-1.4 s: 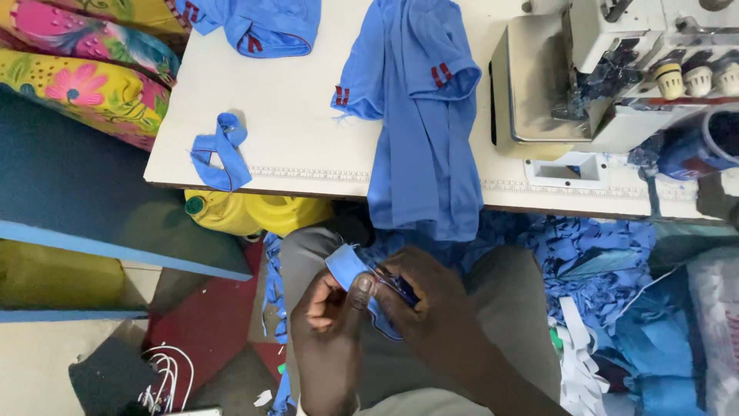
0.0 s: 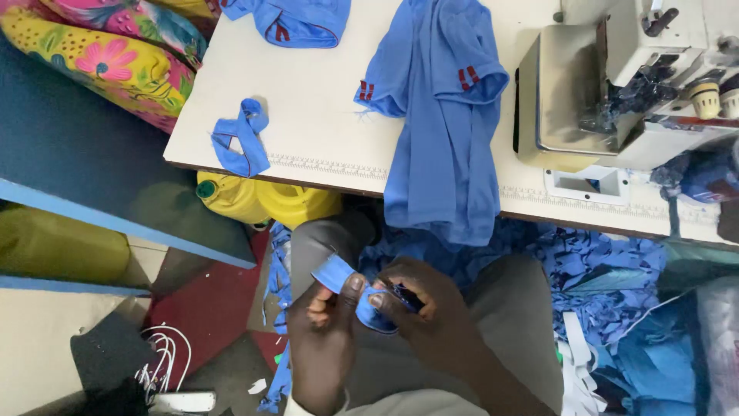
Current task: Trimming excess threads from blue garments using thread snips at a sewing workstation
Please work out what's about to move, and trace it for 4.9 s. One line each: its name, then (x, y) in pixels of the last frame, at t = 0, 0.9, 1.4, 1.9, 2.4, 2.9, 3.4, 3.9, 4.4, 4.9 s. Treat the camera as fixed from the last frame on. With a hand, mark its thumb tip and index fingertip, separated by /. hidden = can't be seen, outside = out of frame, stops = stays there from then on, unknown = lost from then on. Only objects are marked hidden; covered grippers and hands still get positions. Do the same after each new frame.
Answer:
dark-handled metal thread snips: (404, 298) (382, 294) (385, 286) (405, 297) (419, 288) (418, 296) (425, 279) (387, 297) (390, 293) (412, 301)
blue shirt with partly detached collar band: (361, 290) (371, 265) (373, 266) (373, 275) (365, 285) (370, 289) (365, 274) (370, 268) (376, 272) (368, 281)
left hand: (357, 278)/(361, 302) (347, 267)/(368, 290) (357, 273)/(369, 280) (379, 293)/(375, 274) (345, 275)/(350, 307) (363, 270)/(370, 275) (336, 265)/(342, 261) (346, 271)/(356, 268) (352, 283)/(364, 281) (375, 298)/(388, 305)
right hand: (376, 294)/(375, 290) (383, 299)/(363, 295) (388, 290)/(364, 294) (397, 271)/(404, 313) (382, 290)/(386, 276) (392, 295)/(394, 296) (440, 271)/(405, 279) (397, 301)/(365, 305) (403, 299)/(366, 304) (406, 278)/(406, 321)

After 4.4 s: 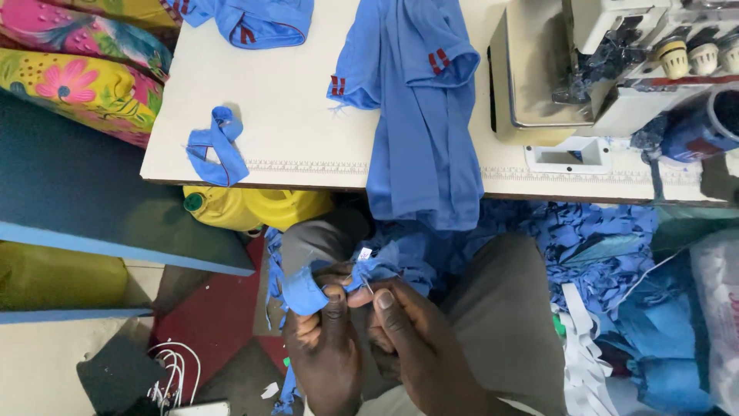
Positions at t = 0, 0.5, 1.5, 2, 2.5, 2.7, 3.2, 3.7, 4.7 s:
dark-handled metal thread snips: (373, 294) (397, 298) (398, 279) (412, 291) (404, 298) (382, 296) (387, 307) (393, 306) (391, 314)
blue shirt with partly detached collar band: (358, 273) (348, 284) (353, 280) (344, 291) (354, 276) (359, 276) stops
left hand: (335, 287)/(348, 283) (356, 300)/(371, 306) (358, 280)/(367, 280) (317, 283)/(310, 268) (333, 281)/(330, 271) (337, 284)/(333, 273) (345, 289)/(336, 263) (364, 297)/(364, 279) (346, 292)/(367, 288)
right hand: (385, 298)/(351, 307) (387, 277)/(393, 319) (376, 280)/(381, 281) (385, 287)/(386, 290) (422, 304)/(377, 303) (398, 303)/(362, 318) (394, 297)/(397, 349) (404, 297)/(378, 306) (394, 296)/(400, 351)

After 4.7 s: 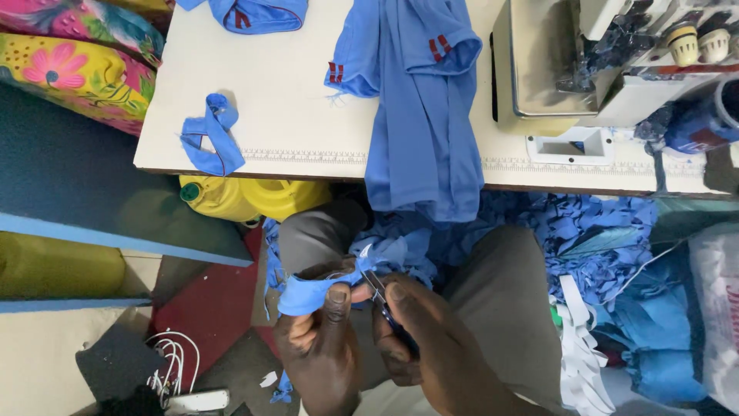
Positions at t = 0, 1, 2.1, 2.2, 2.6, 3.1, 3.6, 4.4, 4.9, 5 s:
dark-handled metal thread snips: (387, 309) (384, 292) (433, 284) (466, 262) (448, 261) (413, 273) (421, 249) (366, 289) stops
left hand: (341, 286)/(363, 281) (347, 290)/(358, 278) (280, 275)/(286, 296) (249, 270)/(269, 291) (276, 263)/(296, 284) (350, 277)/(351, 294) (315, 268)/(320, 292) (333, 275)/(344, 272) (339, 280)/(350, 269) (339, 279)/(347, 266)
right hand: (390, 289)/(396, 346) (393, 286)/(388, 329) (415, 268)/(412, 271) (439, 253)/(442, 259) (420, 255)/(422, 256) (383, 269)/(389, 272) (392, 243)/(397, 247) (370, 301)/(349, 300) stops

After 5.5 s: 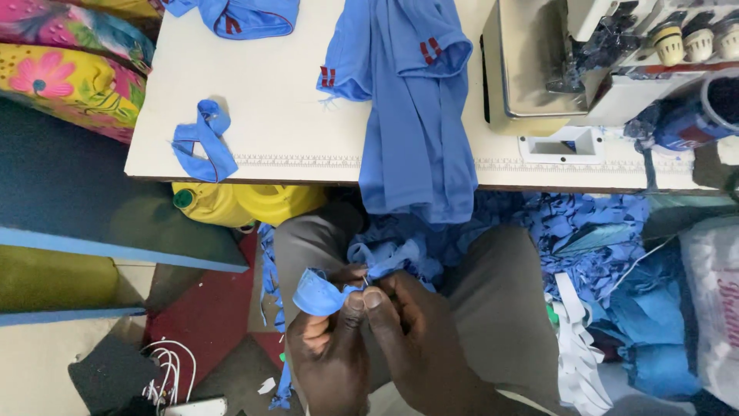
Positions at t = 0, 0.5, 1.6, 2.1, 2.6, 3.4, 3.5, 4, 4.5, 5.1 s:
dark-handled metal thread snips: (371, 288) (433, 248) (416, 270) (408, 283) (378, 299) (372, 290) (400, 283) (389, 286) (383, 289) (416, 255)
blue shirt with partly detached collar band: (352, 277) (365, 289) (347, 290) (352, 285) (347, 282) (352, 293) (354, 288) (341, 291) (344, 290) (363, 277)
left hand: (358, 292)/(365, 277) (333, 288)/(347, 298) (296, 271)/(297, 275) (316, 274)/(324, 285) (312, 281)/(307, 271) (325, 290)/(327, 279) (313, 280)/(318, 276) (303, 275)/(309, 267) (337, 280)/(341, 276) (342, 275)/(339, 287)
right hand: (370, 295)/(371, 317) (427, 266)/(408, 267) (390, 274)/(394, 278) (396, 280)/(378, 276) (391, 289)/(352, 309) (380, 283)/(382, 334) (417, 280)/(396, 316) (359, 284)/(357, 286) (358, 289)/(362, 293) (416, 267)/(392, 256)

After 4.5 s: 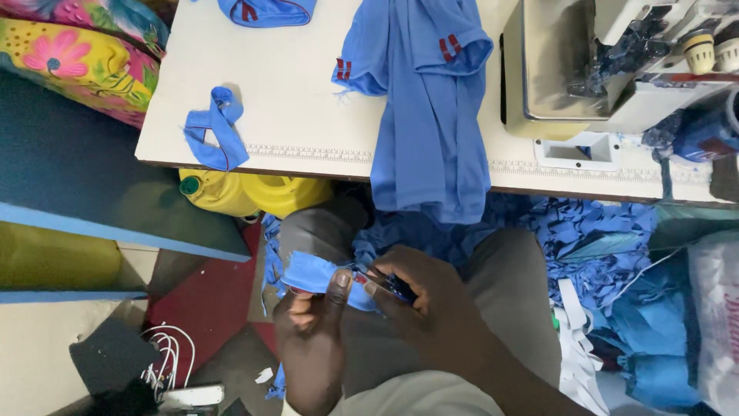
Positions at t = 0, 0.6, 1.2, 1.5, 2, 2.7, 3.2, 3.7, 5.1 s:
dark-handled metal thread snips: (393, 284) (430, 252) (387, 287) (388, 285) (390, 282) (442, 278) (419, 275) (455, 255) (373, 276)
blue shirt with partly detached collar band: (352, 284) (372, 272) (367, 262) (369, 261) (371, 261) (374, 272) (361, 277) (352, 267) (312, 274)
left hand: (346, 273)/(349, 270) (351, 269)/(347, 280) (351, 271)/(350, 279) (354, 270)/(360, 274) (358, 272)/(369, 265) (346, 272)/(350, 273) (288, 255)/(304, 286) (147, 273)/(151, 266) (197, 276)/(219, 249)
right hand: (368, 284)/(371, 288) (430, 264)/(404, 251) (396, 299)/(366, 288) (397, 295)/(367, 283) (395, 291)/(366, 289) (401, 279)/(409, 267) (412, 284)/(410, 269) (444, 251)/(444, 260) (353, 282)/(357, 287)

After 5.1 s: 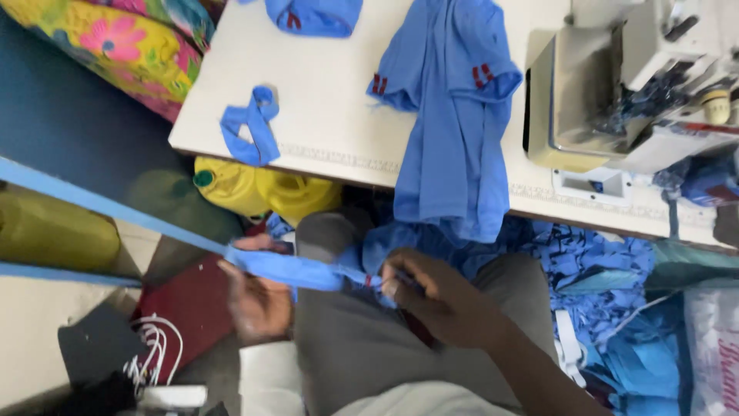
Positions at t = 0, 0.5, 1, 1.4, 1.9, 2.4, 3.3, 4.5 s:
dark-handled metal thread snips: (406, 278) (372, 291) (353, 286) (311, 327) (319, 320) (324, 317) (338, 299) (354, 298)
blue shirt with partly detached collar band: (341, 273) (312, 280) (300, 294) (333, 290) (345, 288) (348, 288) (334, 285) (344, 278)
left hand: (224, 264)/(246, 241) (239, 269)/(262, 276) (219, 316)/(235, 321) (260, 313)/(277, 309) (283, 321)/(297, 308) (303, 329)/(310, 318) (275, 307)/(287, 301) (299, 310)/(284, 319)
right hand: (390, 282)/(388, 288) (362, 297)/(366, 307) (343, 293)/(347, 281) (314, 339)/(303, 331) (321, 332)/(310, 345) (324, 322)/(326, 348) (322, 309)/(327, 307) (370, 307)/(339, 324)

